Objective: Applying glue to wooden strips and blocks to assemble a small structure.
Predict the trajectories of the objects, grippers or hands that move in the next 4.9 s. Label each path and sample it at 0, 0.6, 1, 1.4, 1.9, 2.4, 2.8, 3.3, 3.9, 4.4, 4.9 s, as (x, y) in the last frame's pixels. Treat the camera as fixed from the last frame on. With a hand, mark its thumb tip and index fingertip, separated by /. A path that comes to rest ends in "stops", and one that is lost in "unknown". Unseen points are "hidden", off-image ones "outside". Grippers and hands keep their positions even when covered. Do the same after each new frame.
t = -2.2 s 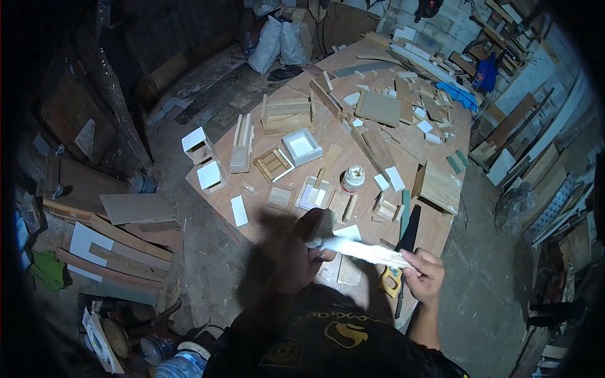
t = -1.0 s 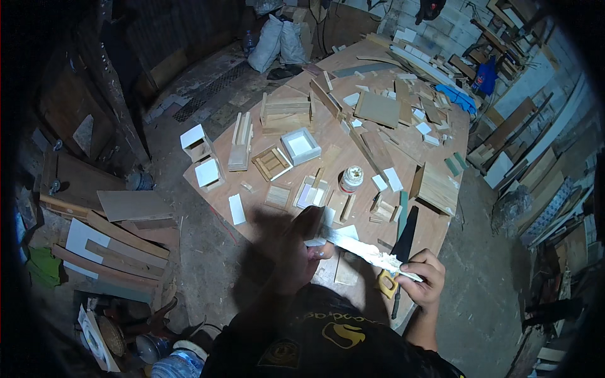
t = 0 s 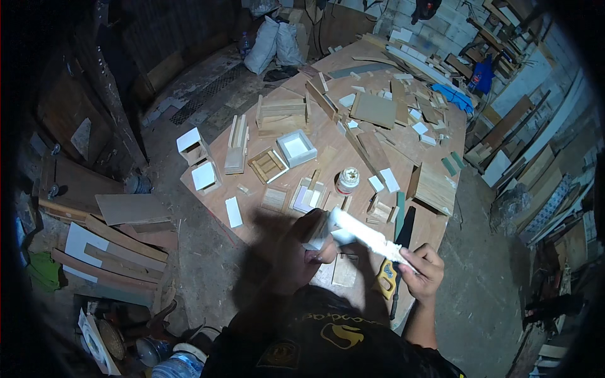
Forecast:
glue-coated wooden spreader stick: (372, 240) (363, 254) (364, 242) (372, 228) (355, 255) (366, 248) (362, 249) (362, 248) (371, 232) (360, 246) (367, 217)
left hand: (310, 213)/(326, 230) (312, 211)/(325, 228) (308, 213)/(319, 229) (310, 210)/(321, 226) (308, 208)/(329, 217) (326, 234)/(323, 223) (334, 240)/(326, 225) (325, 238)/(318, 213) (327, 241)/(322, 231) (332, 239)/(325, 226) (318, 235)/(318, 228)
right hand: (395, 268)/(402, 251) (392, 277)/(398, 260) (393, 267)/(400, 250) (397, 259)/(403, 244) (385, 277)/(390, 262) (405, 263)/(399, 255) (399, 249)/(388, 253) (400, 247)/(390, 251) (408, 241)/(397, 243) (400, 245)/(389, 250) (403, 230)/(394, 233)

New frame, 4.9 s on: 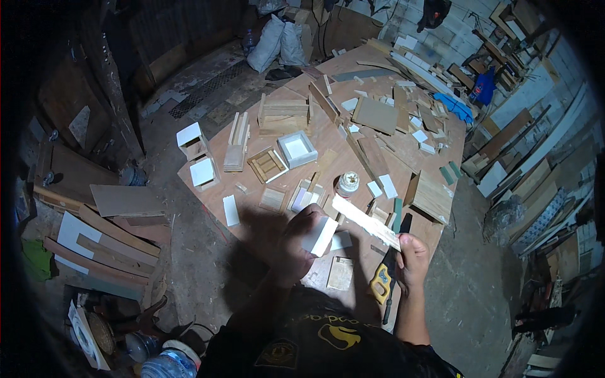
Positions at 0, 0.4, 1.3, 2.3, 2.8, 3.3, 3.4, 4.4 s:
glue-coated wooden spreader stick: (368, 222) (371, 202) hidden (354, 175) stops
small white-faced wooden block: (320, 235) (316, 228) (277, 239) (347, 270) (338, 288) stops
left hand: (320, 239)/(320, 232) (316, 221)/(323, 222) (270, 238)/(273, 227) (335, 289)/(346, 280) (327, 295)/(332, 287) (317, 299)/(324, 288) (320, 298)/(325, 288) (319, 291)/(325, 283)
right hand: (403, 236)/(393, 239) (404, 220)/(394, 224) (352, 173)/(354, 174) (347, 287)/(348, 279) (344, 298)/(346, 292) stops

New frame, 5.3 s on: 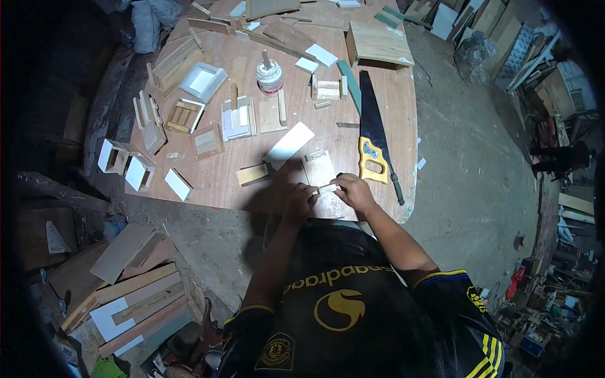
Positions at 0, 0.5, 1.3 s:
left hand: (318, 197)/(316, 190) (319, 195)/(315, 191) (297, 196)/(291, 185)
right hand: (336, 192)/(334, 183) (337, 191)/(334, 182) (353, 191)/(349, 172)

